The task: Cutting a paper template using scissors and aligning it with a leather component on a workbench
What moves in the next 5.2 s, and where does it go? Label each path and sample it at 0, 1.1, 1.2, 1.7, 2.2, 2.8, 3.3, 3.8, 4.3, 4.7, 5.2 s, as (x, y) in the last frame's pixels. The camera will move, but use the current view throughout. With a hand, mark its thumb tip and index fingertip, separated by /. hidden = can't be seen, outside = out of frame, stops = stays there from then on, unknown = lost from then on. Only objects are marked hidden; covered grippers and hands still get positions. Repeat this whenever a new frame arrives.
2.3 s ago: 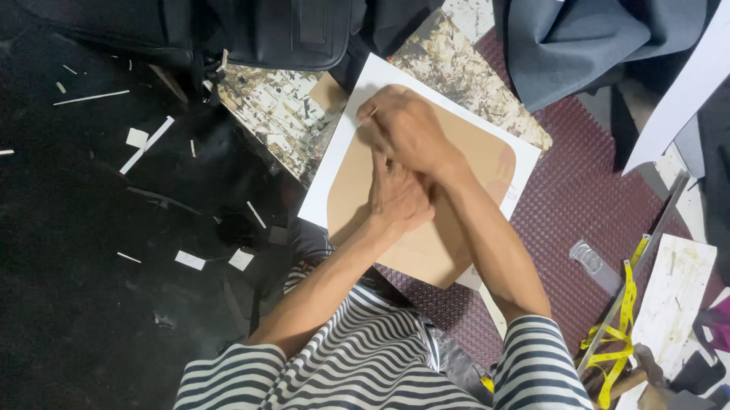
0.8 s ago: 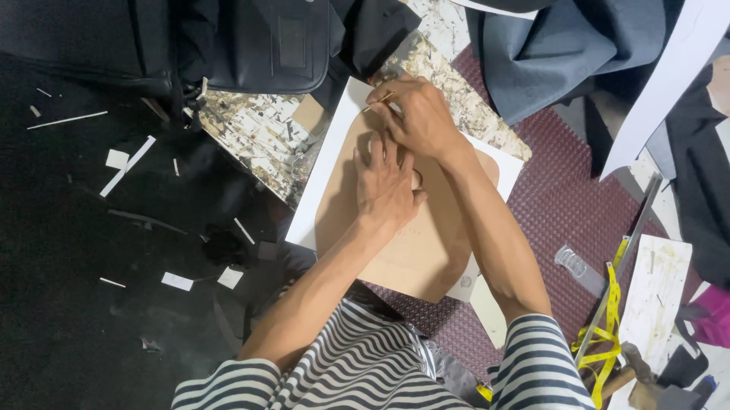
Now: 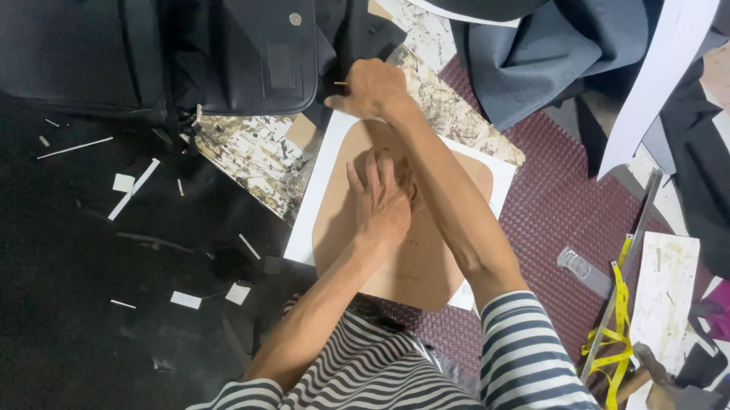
thin gold pen refill: (343, 83) (345, 146) (347, 148) (371, 111) (401, 116) (433, 133) (493, 182) (522, 166) (468, 141) (488, 147) (503, 161)
left hand: (419, 193)/(406, 161) (413, 205)/(406, 173) (410, 201)/(402, 172) (417, 205)/(400, 159) (420, 206)/(401, 153) (423, 205)/(405, 149) (422, 206)/(407, 146) (458, 203)/(465, 188) (463, 202)/(445, 204) (461, 202)/(456, 195) (464, 201)/(467, 189)
right hand: (324, 102)/(363, 102) (335, 151)/(336, 149) (336, 153)/(338, 152) (361, 117)/(362, 112) (394, 117)/(396, 117) (428, 135)/(425, 132) (486, 189)/(485, 203) (538, 165)/(514, 171) (476, 134)/(469, 134) (485, 147)/(480, 147) (504, 162)/(501, 159)

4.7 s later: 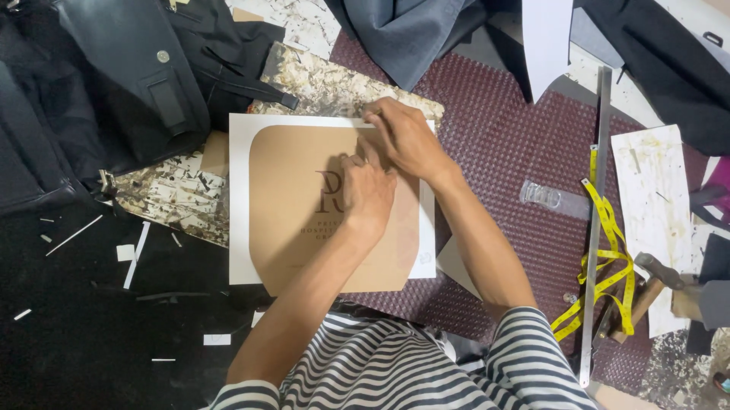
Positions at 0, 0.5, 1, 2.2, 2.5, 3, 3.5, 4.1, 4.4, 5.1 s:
brown paper template with logo: (334, 210) (333, 209) (333, 208) (329, 203) (327, 204) (330, 203) (328, 200) (339, 209) (338, 212) (564, 158)
thin gold pen refill: (372, 116) (395, 124) (427, 143) (432, 231) (431, 229) (434, 187) (479, 267) hidden hidden hidden
left hand: (386, 175)/(385, 170) (384, 174)/(388, 161) (385, 178)/(394, 156) (421, 223)/(399, 150) (415, 226)/(398, 151) (412, 222)/(398, 149) (414, 220)/(396, 150) (416, 226)/(383, 156) (416, 228)/(382, 161) (352, 303)/(359, 304)
right hand: (367, 117)/(365, 119) (397, 125)/(393, 122) (431, 146)/(426, 144) (436, 237)/(434, 237) (436, 237)/(434, 235) (442, 196)/(438, 193) (500, 273)/(489, 267) (415, 289)/(406, 301) (400, 280)/(391, 302) (552, 259)/(527, 262)

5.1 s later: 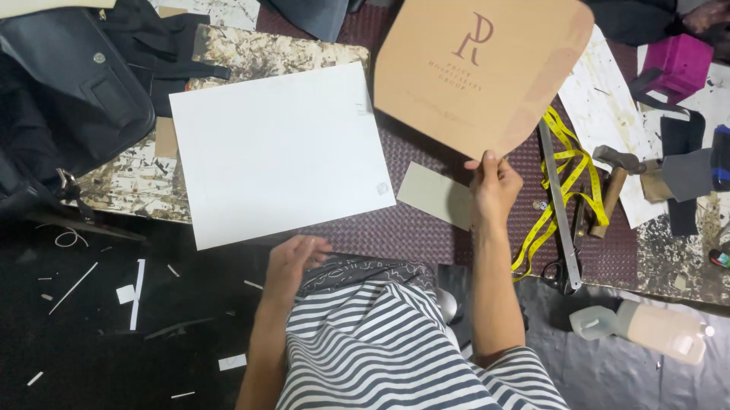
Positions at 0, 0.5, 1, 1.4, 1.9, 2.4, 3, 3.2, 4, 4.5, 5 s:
white card sheet: (283, 153) (280, 151) (264, 160) (274, 159) (277, 159) (253, 147) (217, 109) (215, 105) (221, 101) (222, 105) (228, 110)
brown paper template with logo: (479, 59) (470, 76) stops
thin gold pen refill: hidden (448, 162) (463, 172) stops
black scissors: (563, 255) (563, 255) (563, 255) (575, 247) (568, 255) (574, 298) (440, 262) (392, 251) (389, 228) stops
long steel ruler: (550, 159) (550, 159) (550, 159) (566, 163) (602, 152) stops
left hand: (313, 237)/(325, 243) (321, 207)/(329, 220) (297, 226)/(306, 203) (319, 222)/(323, 221) (326, 210)/(332, 204) (324, 220)/(324, 230) (330, 180)/(297, 147) (337, 175)/(293, 141) (336, 184)/(304, 151) (341, 190)/(305, 157) (344, 196)/(309, 162)
right hand: (489, 151)/(469, 161) (453, 173)/(454, 149) (499, 219)/(504, 208) (569, 254)/(581, 250) (554, 272)/(574, 266) (567, 305)/(566, 320) (440, 301)/(414, 276) (384, 284)/(376, 264) (373, 264)/(377, 273) stops

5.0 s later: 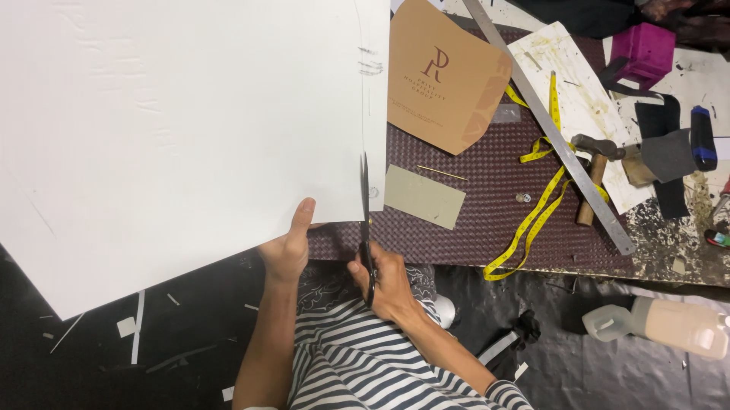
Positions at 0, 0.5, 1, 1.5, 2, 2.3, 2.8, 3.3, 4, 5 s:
white card sheet: (200, 128) (199, 125) (202, 122) (207, 121) (212, 117) (214, 115) (221, 117) (220, 117) (222, 118) (246, 124)
black scissors: (367, 229) (366, 228) (367, 226) (369, 222) (368, 205) (366, 198) (365, 200) (366, 200) (367, 200) (373, 194)
left hand: (312, 198)/(273, 167) (308, 200)/(266, 169) (309, 199)/(265, 165) (316, 201)/(274, 168) (318, 198)/(283, 165) (321, 191)/(286, 159) (319, 191)/(300, 171) (319, 190)/(300, 174) (318, 191)/(303, 174) (320, 204)/(314, 191)
right hand: (349, 263)/(355, 272) (347, 262)/(352, 273) (350, 258)/(354, 273) (350, 254)/(354, 270) (350, 239)/(354, 253) (347, 230)/(354, 247) (348, 229)/(355, 248) (348, 227)/(358, 249) (349, 227)/(356, 249) (359, 223)/(358, 242)

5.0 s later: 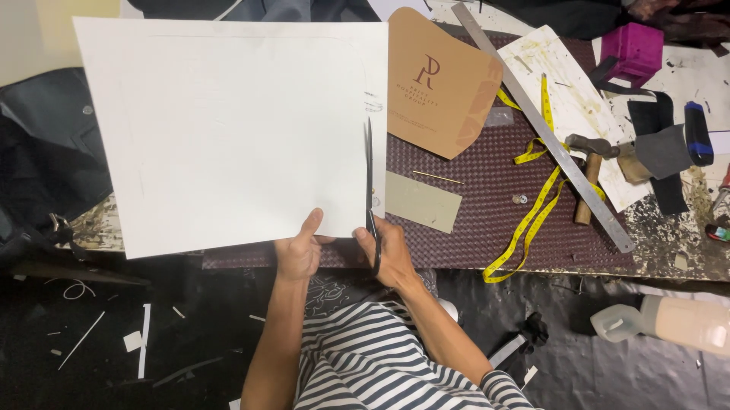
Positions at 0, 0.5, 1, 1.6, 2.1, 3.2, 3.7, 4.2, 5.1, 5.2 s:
white card sheet: (244, 134) (222, 139) (221, 140) (221, 142) (225, 143) (236, 150) (239, 150) (250, 159) stops
black scissors: (371, 198) (374, 198) (372, 199) (371, 200) (371, 201) (381, 195) (381, 194) (392, 186) stops
left hand: (319, 210)/(312, 197) (324, 210)/(315, 194) (321, 212)/(313, 194) (320, 212)/(311, 193) (318, 218)/(311, 200) (328, 225)/(319, 202) (328, 228)/(312, 201) (331, 258)/(321, 236) (329, 249)/(312, 218) (330, 248)/(313, 218)
right hand: (357, 226)/(358, 245) (356, 231)/(361, 242) (351, 232)/(358, 247) (351, 232)/(361, 249) (349, 234)/(359, 253) (347, 220)/(357, 241) (349, 219)/(359, 241) (364, 213)/(367, 229) (366, 212)/(371, 235) (364, 207)/(369, 231)

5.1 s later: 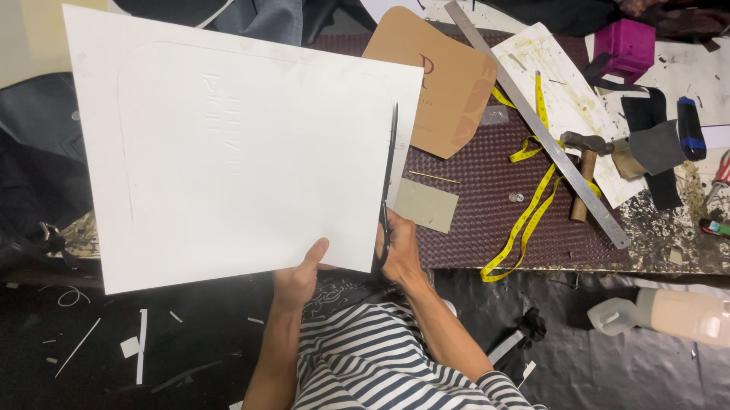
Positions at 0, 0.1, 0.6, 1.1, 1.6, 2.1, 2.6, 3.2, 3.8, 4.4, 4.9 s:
white card sheet: (241, 158) (240, 159) (246, 159) (240, 153) (235, 150) (233, 148) (233, 144) (217, 123) (196, 110) (188, 95) (181, 81)
black scissors: (387, 187) (387, 187) (399, 179) (397, 179) (394, 182) (399, 180) (401, 177) (401, 174) (393, 179) stops
left hand: (325, 251)/(307, 220) (326, 250)/(308, 220) (326, 250)/(305, 219) (325, 246)/(305, 214) (316, 243)/(296, 212) (311, 252)/(292, 218) (308, 251)/(282, 208) (292, 237)/(270, 190) (264, 237)/(248, 187) (244, 225)/(239, 173) (233, 216)/(229, 161)
right hand: (362, 214)/(367, 237) (359, 210)/(365, 234) (373, 206)/(373, 224) (378, 210)/(380, 231) (379, 213)/(378, 235) (379, 210)/(375, 232) (384, 209)/(377, 224) (386, 208)/(380, 229) (379, 216)/(377, 239) (379, 221)/(378, 243) (379, 223)/(380, 248)

